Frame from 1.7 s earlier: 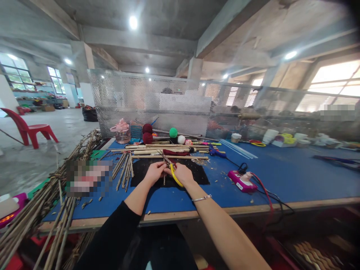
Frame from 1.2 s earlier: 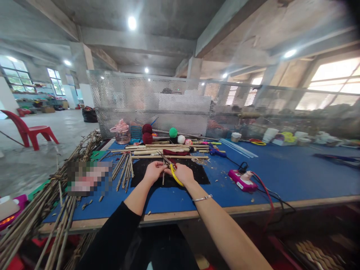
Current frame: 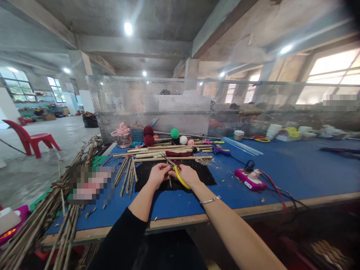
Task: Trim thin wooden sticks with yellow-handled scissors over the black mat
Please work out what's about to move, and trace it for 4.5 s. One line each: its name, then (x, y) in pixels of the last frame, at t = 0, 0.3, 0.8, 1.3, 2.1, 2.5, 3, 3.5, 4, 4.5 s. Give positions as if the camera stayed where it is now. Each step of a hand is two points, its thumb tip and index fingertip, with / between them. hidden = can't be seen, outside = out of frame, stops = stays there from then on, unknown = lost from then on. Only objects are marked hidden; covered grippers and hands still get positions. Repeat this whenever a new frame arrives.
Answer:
short thin wooden stick: (170, 176) (168, 175) (162, 167) (166, 167) (167, 165) (170, 167) stops
left hand: (172, 166)/(170, 166) (171, 165)/(170, 166) (164, 163)/(163, 160) (167, 164)/(167, 164) (170, 166)/(169, 163) (173, 168)/(173, 163) (173, 168)/(172, 163) (174, 169)/(174, 165) (172, 169)/(172, 165) (171, 168)/(172, 165)
right hand: (170, 173)/(179, 172) (172, 174)/(179, 172) (178, 171)/(181, 169) (180, 173)/(186, 167) (173, 179)/(177, 165) (171, 179)/(176, 165) (172, 178)/(176, 165) (174, 176)/(176, 166) (174, 173)/(177, 168) (172, 176)/(177, 166)

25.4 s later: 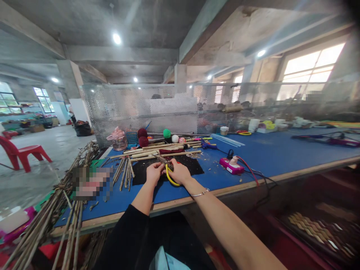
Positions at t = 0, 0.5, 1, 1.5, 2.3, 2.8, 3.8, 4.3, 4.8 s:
right hand: (165, 170)/(170, 164) (166, 170)/(170, 163) (165, 171)/(171, 165) (165, 172)/(169, 161) (165, 171)/(170, 165) (166, 170)/(170, 164) (172, 172)/(173, 165) (165, 170)/(171, 165) (165, 171)/(171, 162)

